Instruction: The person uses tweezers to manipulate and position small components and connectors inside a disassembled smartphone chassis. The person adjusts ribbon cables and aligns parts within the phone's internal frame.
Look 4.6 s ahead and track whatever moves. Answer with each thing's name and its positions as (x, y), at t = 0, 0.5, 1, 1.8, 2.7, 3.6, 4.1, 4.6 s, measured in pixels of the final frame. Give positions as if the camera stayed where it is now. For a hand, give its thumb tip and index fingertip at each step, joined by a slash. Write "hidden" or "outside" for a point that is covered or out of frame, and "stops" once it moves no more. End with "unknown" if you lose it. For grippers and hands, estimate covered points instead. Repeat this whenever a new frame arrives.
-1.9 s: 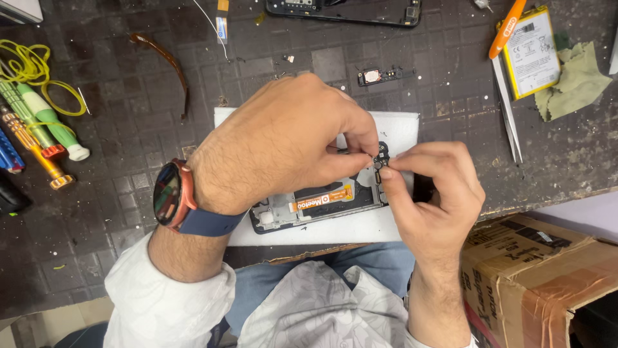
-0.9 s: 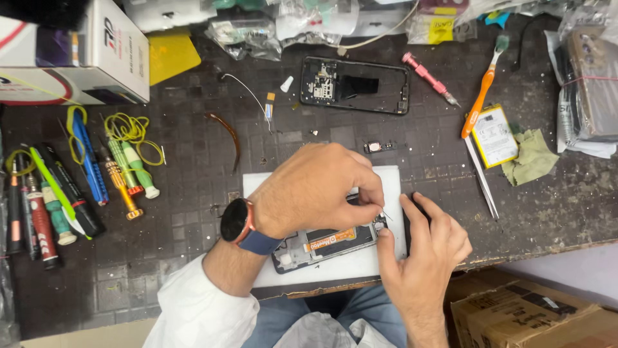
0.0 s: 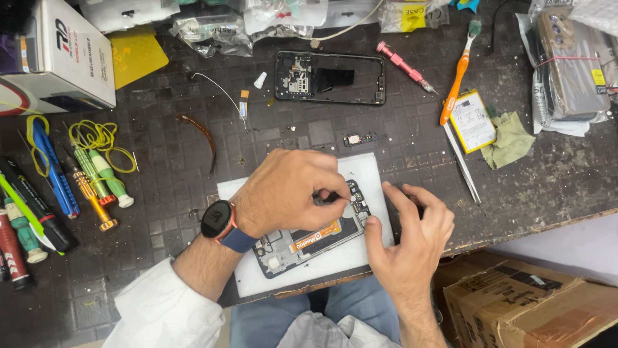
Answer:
right hand: (373, 218)/(388, 187) (373, 219)/(378, 198) (373, 218)/(375, 201) (375, 216)/(382, 197) (373, 215)/(374, 203) (374, 218)/(365, 201) stops

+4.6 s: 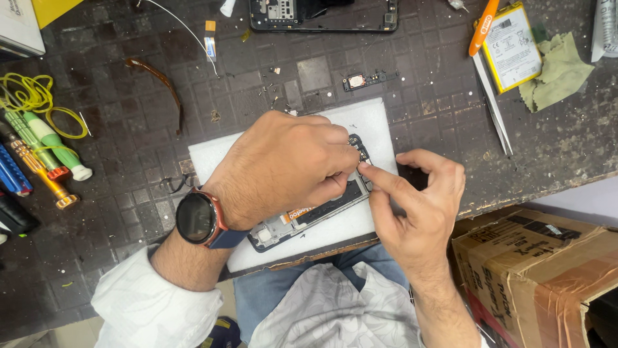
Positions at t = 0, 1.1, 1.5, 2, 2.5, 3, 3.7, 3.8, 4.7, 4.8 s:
left hand: (340, 175)/(333, 171) (346, 166)/(336, 165) stops
right hand: (378, 187)/(367, 166) (395, 180)/(383, 165) (395, 181)/(382, 167) (395, 181)/(382, 165) (390, 180)/(371, 166) (390, 179)/(368, 163) (391, 178)/(378, 161) (391, 178)/(378, 161) (390, 180)/(371, 166) (390, 181)/(368, 165)

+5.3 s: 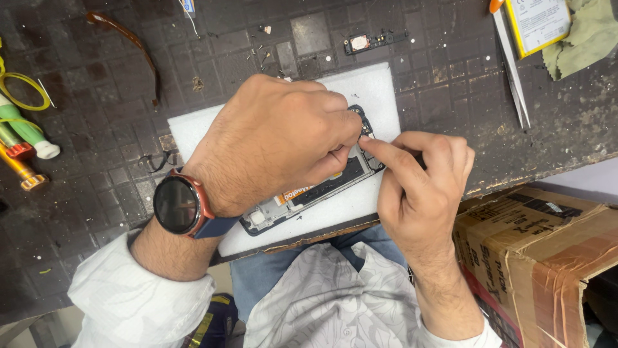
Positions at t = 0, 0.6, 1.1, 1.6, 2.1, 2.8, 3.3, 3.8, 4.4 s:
right hand: (395, 158)/(367, 142) (402, 155)/(387, 134) (398, 160)/(378, 140) (399, 161)/(377, 142) (396, 160)/(370, 142) (407, 166)/(392, 141) (403, 165)/(383, 138) (415, 159)/(427, 134) (480, 108)/(501, 95)

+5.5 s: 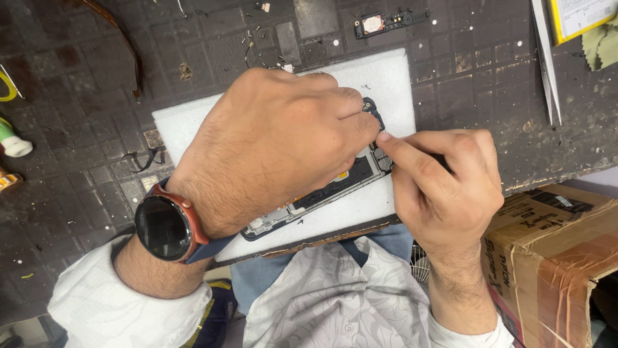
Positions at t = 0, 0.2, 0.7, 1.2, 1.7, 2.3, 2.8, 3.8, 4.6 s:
small black charging circuit board: (377, 116) (377, 116) (377, 116) (377, 116) (377, 116) (377, 116) (377, 116) (377, 116) (376, 135)
left hand: (353, 139)/(347, 133) (352, 135)/(346, 132) (357, 142)/(351, 133) (363, 144)/(353, 136) (359, 138)/(345, 134) (355, 141)/(354, 131) (366, 134)/(351, 129) (361, 141)/(346, 134) (362, 139)/(348, 129)
right hand: (405, 146)/(387, 136) (408, 147)/(398, 130) (401, 148)/(382, 136) (401, 149)/(383, 140) (414, 148)/(397, 134) (406, 148)/(387, 138) (398, 148)/(379, 138) (414, 137)/(407, 130) (387, 137)/(389, 127)

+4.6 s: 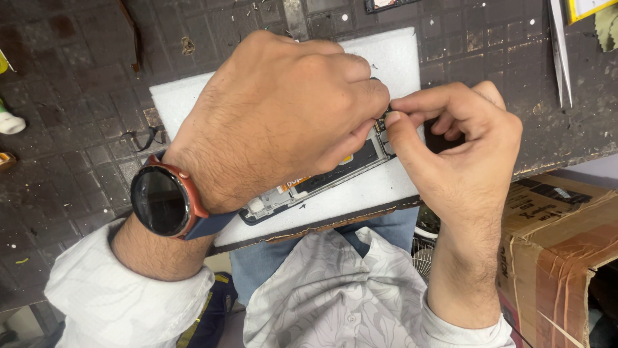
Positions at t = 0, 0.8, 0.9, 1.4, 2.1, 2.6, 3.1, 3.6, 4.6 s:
thin black antenna cable: hidden hidden hidden hidden hidden (385, 101) (379, 98) (378, 97) (372, 103)
left hand: (372, 116)/(358, 106) (370, 110)/(351, 103) (370, 109)/(351, 103) (379, 105)/(353, 99) (382, 108)/(366, 92) (364, 109)/(360, 83) (368, 98)/(351, 82) (372, 97)/(353, 82) (360, 102)/(349, 90)
right hand: (396, 117)/(399, 106) (394, 115)/(401, 113) (394, 114)/(401, 112) (393, 115)/(400, 113) (393, 115)/(398, 110) (392, 117)/(397, 112) (392, 118)/(398, 113) (400, 130)/(394, 127) (408, 130)/(399, 121)

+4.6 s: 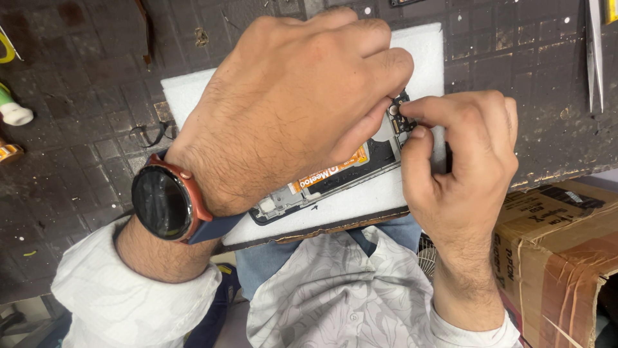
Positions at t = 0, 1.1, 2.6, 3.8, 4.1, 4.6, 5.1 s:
small black charging circuit board: (401, 111) (401, 116) (400, 101) (398, 99) (396, 99) (398, 107) (395, 103)
thin black antenna cable: (392, 99) (390, 103) (378, 90) (369, 72) (370, 71) (372, 71) (365, 78)
left hand: (379, 96)/(368, 84) (376, 100)/(366, 88) (377, 93)/(369, 73) (381, 75)/(368, 71) (379, 74)/(371, 63) (368, 65)/(360, 57) (349, 70)/(341, 68)
right hand: (426, 127)/(418, 117) (424, 131)/(406, 112) (424, 128)/(408, 110) (423, 133)/(401, 109) (421, 133)/(399, 110) (422, 132)/(396, 101) (421, 135)/(392, 107)

